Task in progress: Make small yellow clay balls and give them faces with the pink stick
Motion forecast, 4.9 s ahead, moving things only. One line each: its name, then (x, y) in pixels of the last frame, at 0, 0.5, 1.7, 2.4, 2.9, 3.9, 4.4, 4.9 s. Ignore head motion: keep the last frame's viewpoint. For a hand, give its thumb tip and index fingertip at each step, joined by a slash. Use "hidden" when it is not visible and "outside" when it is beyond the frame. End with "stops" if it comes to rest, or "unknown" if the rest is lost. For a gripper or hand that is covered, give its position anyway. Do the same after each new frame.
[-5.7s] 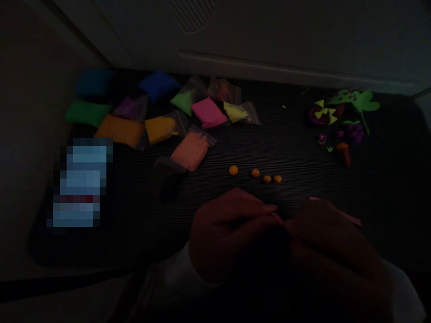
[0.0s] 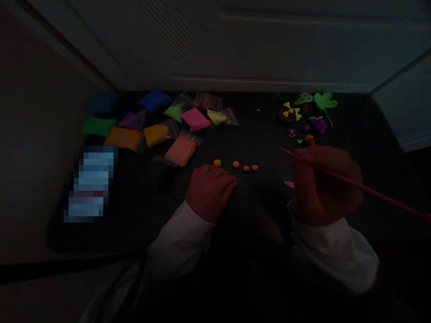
pink stick: hidden (316, 157) (283, 134) (270, 156) (267, 157) (263, 156) stops
tiny black clay piece: hidden (258, 163) hidden hidden hidden (232, 171) (237, 174) (239, 176)
left hand: (235, 183)/(235, 181) (251, 166)/(257, 163) (233, 160)/(240, 168) (190, 146)/(192, 146) (199, 149)/(199, 153) (230, 170)/(232, 168) (235, 175)/(237, 174) (237, 179)/(240, 178)

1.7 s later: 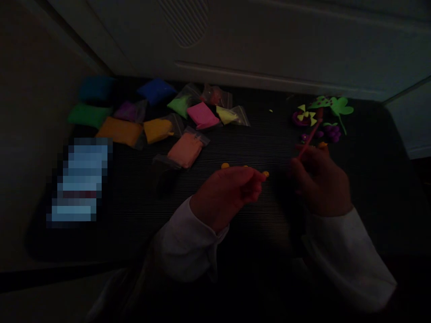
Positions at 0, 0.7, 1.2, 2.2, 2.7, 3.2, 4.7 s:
pink stick: (306, 144) (283, 163) stops
tiny black clay piece: hidden hidden hidden (243, 177) (249, 181) (253, 185) (270, 184)
left hand: (253, 171)/(260, 180) (204, 151)/(206, 150) (214, 155)/(213, 159) (242, 177)/(243, 173) (247, 183)/(249, 181) (251, 188)/(255, 187) (250, 190)/(246, 191)
right hand: (291, 162)/(296, 147) (281, 167)/(283, 160) (280, 168)/(282, 161) (250, 189)/(247, 186) (253, 189)/(249, 184) (259, 192)/(256, 185) (273, 187)/(273, 188)

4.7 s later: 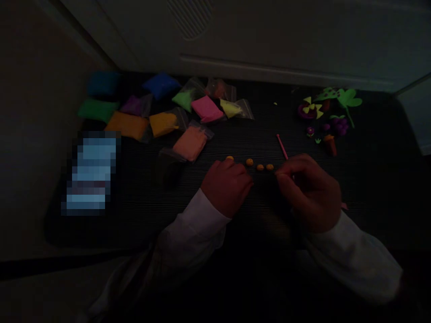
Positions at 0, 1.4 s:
left hand: (254, 183)/(250, 184) (271, 179)/(272, 184)

